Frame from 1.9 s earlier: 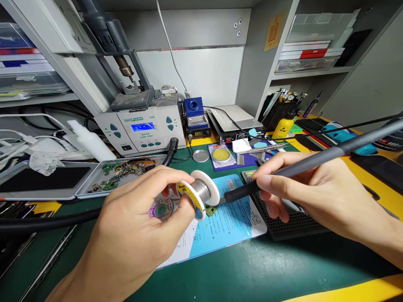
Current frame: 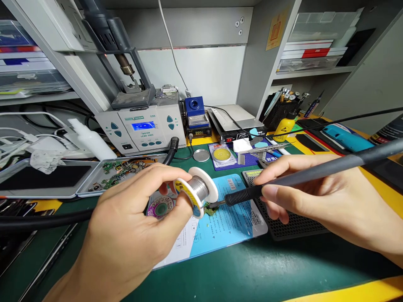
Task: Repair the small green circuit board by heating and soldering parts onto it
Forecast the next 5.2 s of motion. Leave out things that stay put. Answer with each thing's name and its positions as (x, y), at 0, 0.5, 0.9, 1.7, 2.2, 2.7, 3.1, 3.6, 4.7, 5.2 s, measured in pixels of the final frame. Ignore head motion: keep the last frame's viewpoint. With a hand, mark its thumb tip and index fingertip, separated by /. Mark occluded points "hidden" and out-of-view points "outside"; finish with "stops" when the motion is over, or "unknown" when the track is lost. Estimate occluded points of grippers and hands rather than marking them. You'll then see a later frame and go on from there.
black and grey soldering iron: (303, 176) (304, 206) (302, 195) (302, 206) (303, 209) (304, 209) stops
right hand: (256, 189)/(258, 193) (268, 210)/(269, 215) (265, 200)/(269, 209) (270, 212)/(273, 219) (274, 211)/(276, 220) (273, 210)/(273, 217) (274, 208)/(275, 217) (275, 208)/(275, 217) (277, 210)/(281, 225) (276, 207)/(280, 222)

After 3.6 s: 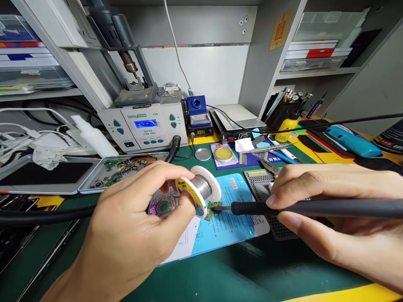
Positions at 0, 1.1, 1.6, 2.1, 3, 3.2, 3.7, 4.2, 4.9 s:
black and grey soldering iron: (309, 208) (310, 207) (310, 206) (309, 207) (310, 205) (310, 202) (311, 200) (311, 200) (307, 179)
left hand: (180, 187)/(193, 184) (180, 190)/(191, 186) (179, 189)/(191, 184) (180, 187)/(191, 183) (180, 186)/(191, 182) (180, 188)/(190, 184) (180, 188)/(191, 184) (183, 187)/(192, 183) (188, 196)/(195, 189)
right hand: (278, 207)/(278, 216) (280, 209)/(284, 224) (279, 207)/(284, 221) (281, 210)/(284, 224) (282, 207)/(281, 219) (280, 202)/(282, 212) (281, 205)/(280, 210) (280, 204)/(279, 209) (270, 188)/(272, 188)

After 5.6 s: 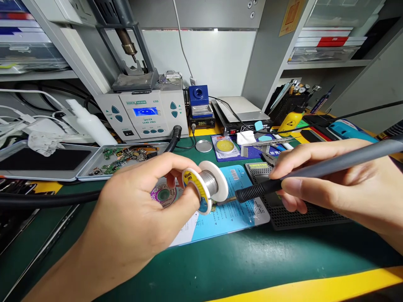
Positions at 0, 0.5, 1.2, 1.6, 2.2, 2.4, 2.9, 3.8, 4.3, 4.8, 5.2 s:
left hand: (190, 186)/(198, 179) (192, 184)/(202, 179) (195, 185)/(202, 183) (194, 185)/(202, 184) (196, 185)/(204, 187) (199, 186)/(205, 188) (196, 186)/(205, 184) (195, 189)/(206, 186) (197, 188)/(205, 185) (199, 189)/(207, 188) (200, 190)/(206, 188)

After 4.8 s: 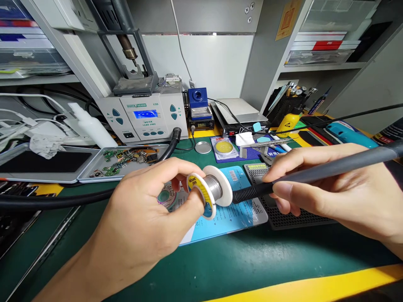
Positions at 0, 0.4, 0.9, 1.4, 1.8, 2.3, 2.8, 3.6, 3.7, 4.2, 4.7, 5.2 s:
left hand: (198, 190)/(205, 189) (199, 191)/(205, 189) (200, 191)/(205, 190) (197, 192)/(203, 192) (193, 186)/(200, 182) (192, 185)/(199, 181) (198, 187)/(202, 182) stops
right hand: (265, 185)/(265, 187) (264, 185)/(267, 188) (263, 180)/(263, 185) (263, 182)/(262, 187) (264, 178)/(265, 181) (262, 178)/(264, 183) (268, 178)/(272, 183) (239, 188)/(244, 169) (253, 190)/(256, 176) (265, 183)/(268, 188) (265, 183)/(269, 187) (270, 190)/(275, 191)

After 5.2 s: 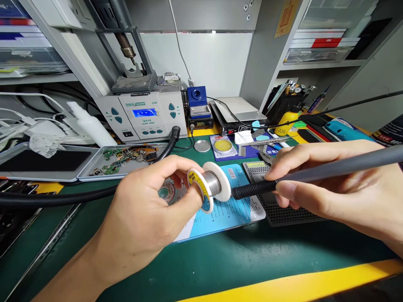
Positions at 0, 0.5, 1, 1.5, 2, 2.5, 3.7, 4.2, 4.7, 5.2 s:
white spool of solder wire: (209, 185) (209, 185) (209, 184) (209, 184) (210, 185) (207, 181) (193, 175) (194, 182) stops
black and grey soldering iron: (307, 175) (308, 177) (308, 183) (308, 186) (310, 186) (311, 185) (335, 173) (320, 188) (313, 188) (313, 188)
left hand: (195, 185)/(200, 180) (195, 186)/(201, 179) (195, 183)/(203, 177) (197, 184)/(204, 178) (198, 184)/(207, 180) (200, 178)/(206, 161) (191, 173)/(182, 177) (184, 182)/(182, 183) (186, 182)/(182, 181) (185, 183)/(186, 185)
right hand: (267, 186)/(272, 187) (266, 187)/(273, 190) (272, 189)/(276, 194) (275, 193)/(278, 199) (275, 188)/(278, 197) (271, 190)/(273, 196) (278, 185)/(283, 185) (282, 192)/(287, 201) (280, 191)/(284, 200) (282, 188)/(282, 198)

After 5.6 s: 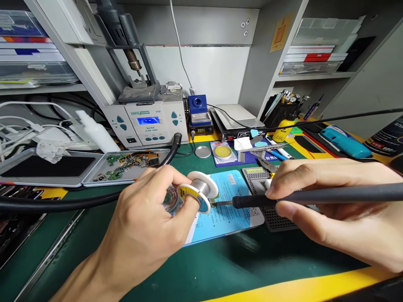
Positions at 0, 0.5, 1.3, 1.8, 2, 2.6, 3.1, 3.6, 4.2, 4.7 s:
black and grey soldering iron: (309, 197) (312, 199) (314, 200) (316, 203) (316, 203) (315, 203) (316, 203) (314, 202) (314, 196) (315, 196)
right hand: (278, 199)/(277, 207) (278, 200)/(279, 211) (278, 203)/(277, 211) (280, 208)/(279, 214) (279, 207)/(279, 212) (280, 208)/(277, 214) (280, 206)/(279, 216) (279, 204)/(278, 213) (277, 198)/(281, 208) (279, 200)/(282, 211)

